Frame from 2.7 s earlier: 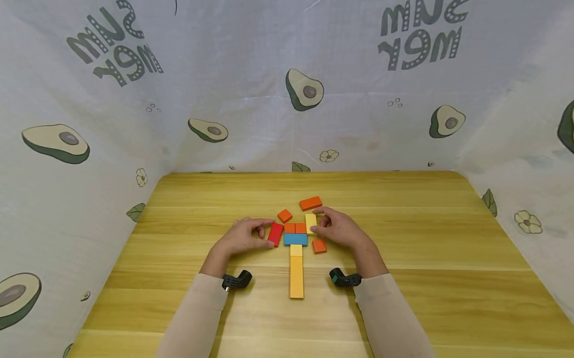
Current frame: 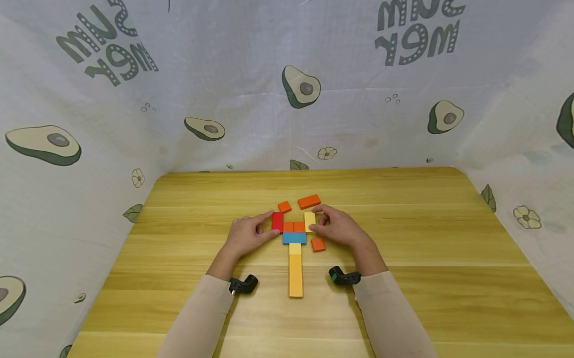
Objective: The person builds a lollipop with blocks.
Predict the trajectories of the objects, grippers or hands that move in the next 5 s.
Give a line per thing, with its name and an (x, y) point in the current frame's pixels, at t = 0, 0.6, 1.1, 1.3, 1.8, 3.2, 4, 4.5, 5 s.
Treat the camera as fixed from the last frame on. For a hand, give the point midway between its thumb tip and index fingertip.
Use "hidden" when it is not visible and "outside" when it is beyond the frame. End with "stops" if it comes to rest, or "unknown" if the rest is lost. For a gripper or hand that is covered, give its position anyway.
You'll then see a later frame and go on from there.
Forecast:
small orange square block: (317, 244) (317, 244) (317, 244) (317, 244) (317, 244) (317, 242) (293, 214) (297, 215) (299, 216)
left hand: (287, 223) (287, 223) (287, 223) (286, 223) (300, 224) (327, 247) (303, 216) stops

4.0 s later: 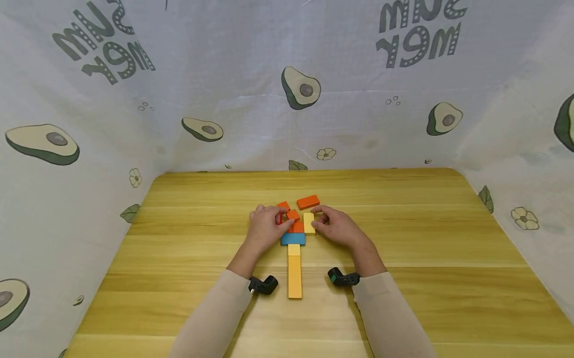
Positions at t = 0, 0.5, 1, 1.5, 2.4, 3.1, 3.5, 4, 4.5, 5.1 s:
small orange square block: (283, 205) (283, 205) (283, 205) (285, 206) (279, 206) (268, 206) (265, 205) (272, 204) (287, 213) (288, 217)
left hand: (302, 218) (303, 214) (306, 215) (298, 209) (285, 207) (276, 203) (273, 205) (281, 206) (294, 214) (295, 217)

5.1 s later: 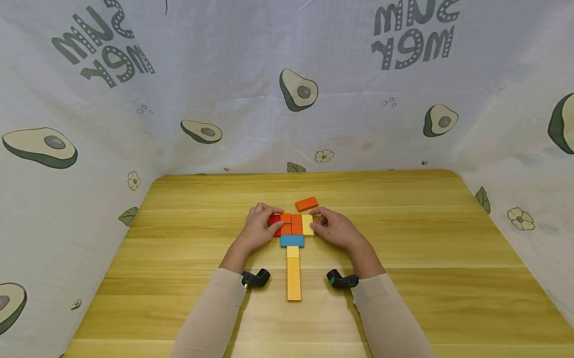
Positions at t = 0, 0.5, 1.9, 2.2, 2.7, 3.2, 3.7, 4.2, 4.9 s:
orange rectangular block: (307, 204) (307, 204) (307, 204) (307, 204) (307, 204) (306, 203) (305, 203) (306, 202) (291, 208)
left hand: (294, 218) (294, 219) (288, 215) (285, 215) (285, 224) stops
right hand: (321, 221) (321, 221) (321, 220) (320, 219) (327, 212) (329, 204) (324, 202) (324, 204) (309, 208)

